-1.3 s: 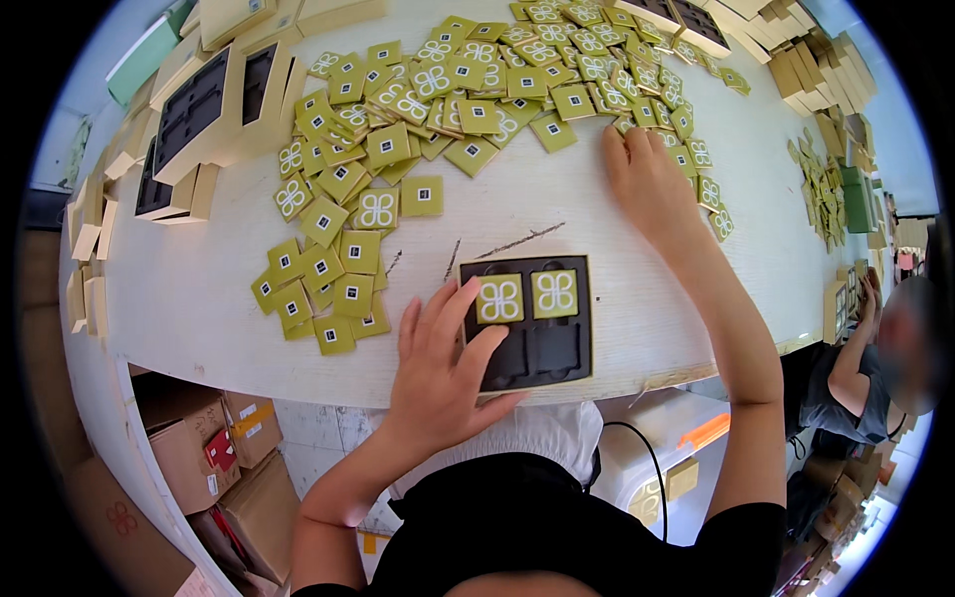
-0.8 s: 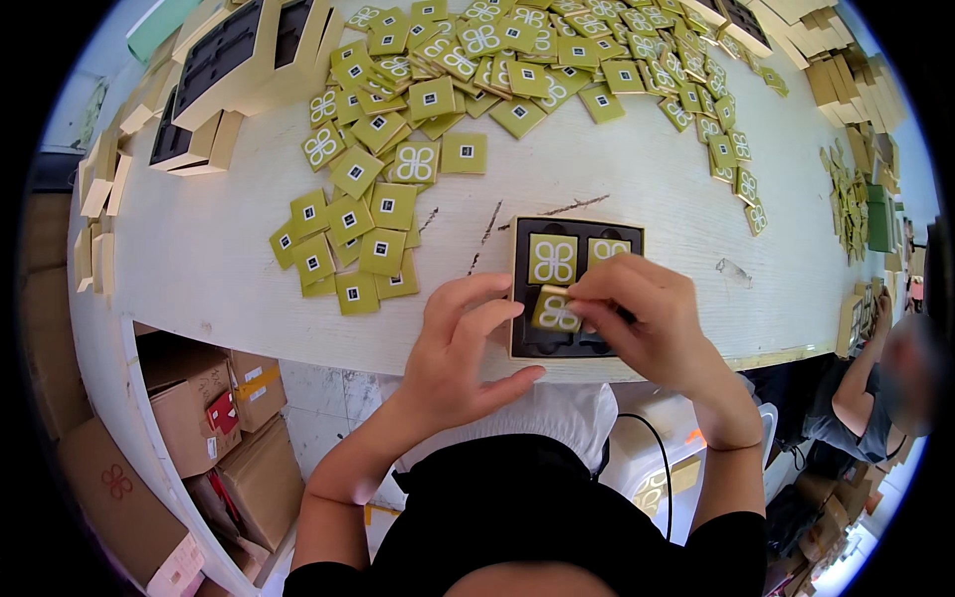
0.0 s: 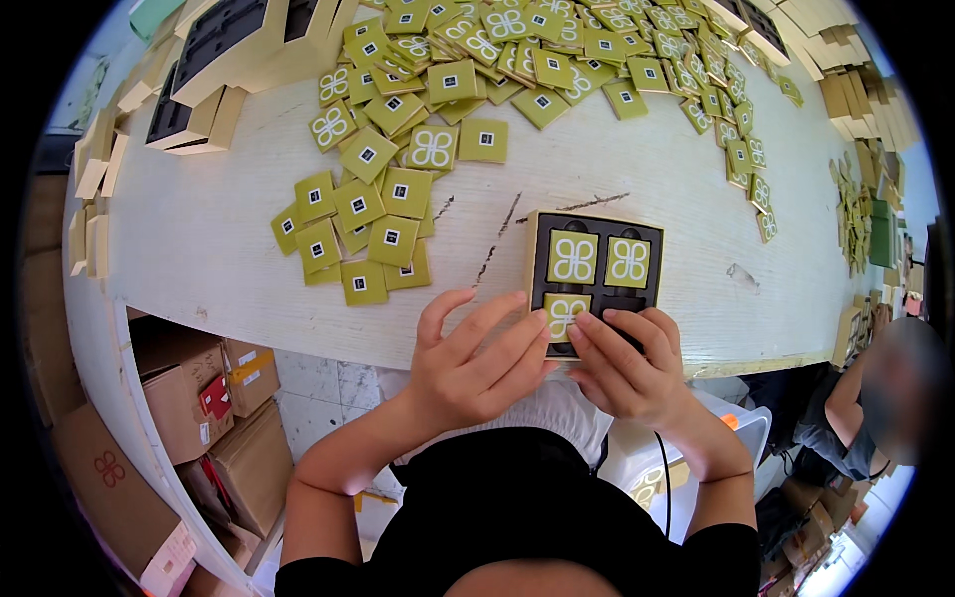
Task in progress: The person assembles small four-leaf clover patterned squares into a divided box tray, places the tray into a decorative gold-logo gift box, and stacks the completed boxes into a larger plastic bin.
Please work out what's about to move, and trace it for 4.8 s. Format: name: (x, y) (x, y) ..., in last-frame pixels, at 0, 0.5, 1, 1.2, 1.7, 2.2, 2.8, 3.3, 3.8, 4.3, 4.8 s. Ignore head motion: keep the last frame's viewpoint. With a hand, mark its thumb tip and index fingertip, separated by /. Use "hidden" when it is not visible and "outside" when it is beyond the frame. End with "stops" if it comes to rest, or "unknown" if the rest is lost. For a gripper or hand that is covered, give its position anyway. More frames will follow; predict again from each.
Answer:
green clover-patterned square: (540, 104) (540, 104) (540, 104) (540, 104) (565, 89) (621, 314) (618, 321) (617, 321) (620, 320) (621, 330) (621, 330)
left hand: (539, 358)/(540, 336) (540, 358)/(531, 342) (543, 357)/(535, 340) (537, 353)/(532, 340) (524, 350)/(537, 332) (528, 360)/(541, 330) (567, 372)/(593, 328) (565, 371)/(593, 328) (575, 354)/(594, 331) (600, 371)/(596, 284) (568, 336)/(593, 293)
right hand: (577, 364)/(577, 330) (576, 359)/(570, 332) (617, 344)/(613, 320) (575, 160)/(551, 118) (579, 91)/(556, 68) (619, 323)/(628, 300) (626, 319)/(651, 266) (623, 326)/(648, 281) (605, 353)/(612, 316) (593, 360)/(630, 269) (620, 344)/(616, 297)

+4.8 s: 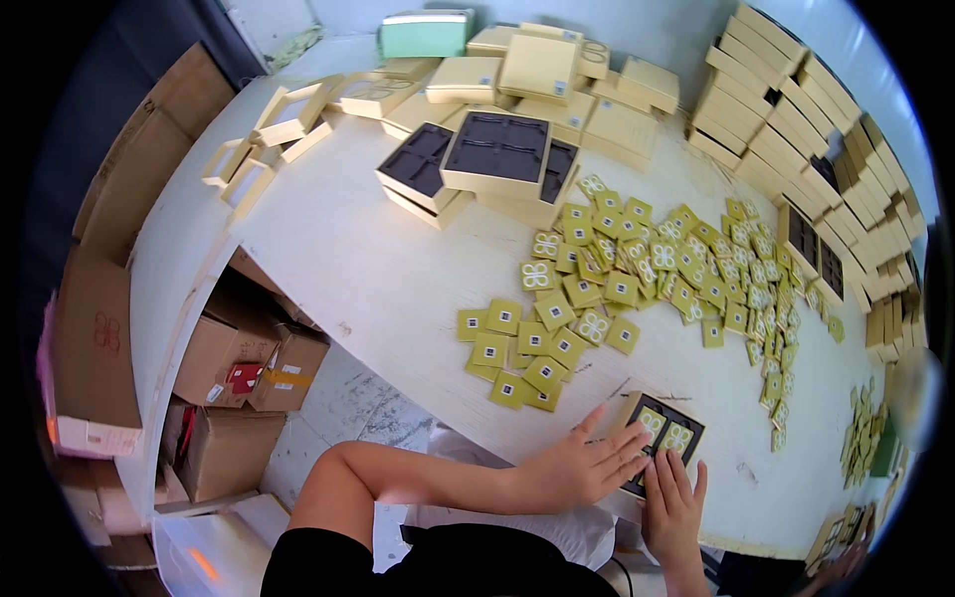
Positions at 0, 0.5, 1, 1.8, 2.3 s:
gold-logo gift box lid: (294, 110) (294, 110) (282, 91) (657, 463) (652, 463)
left hand: (613, 480)/(641, 457) (327, 146)/(306, 116) (268, 101)/(271, 96) (640, 428)/(641, 357) (636, 426)/(640, 366)
right hand: (641, 501)/(652, 467) (645, 522)/(655, 504) (633, 531)/(652, 514) (629, 507)/(695, 442) (630, 501)/(695, 439)

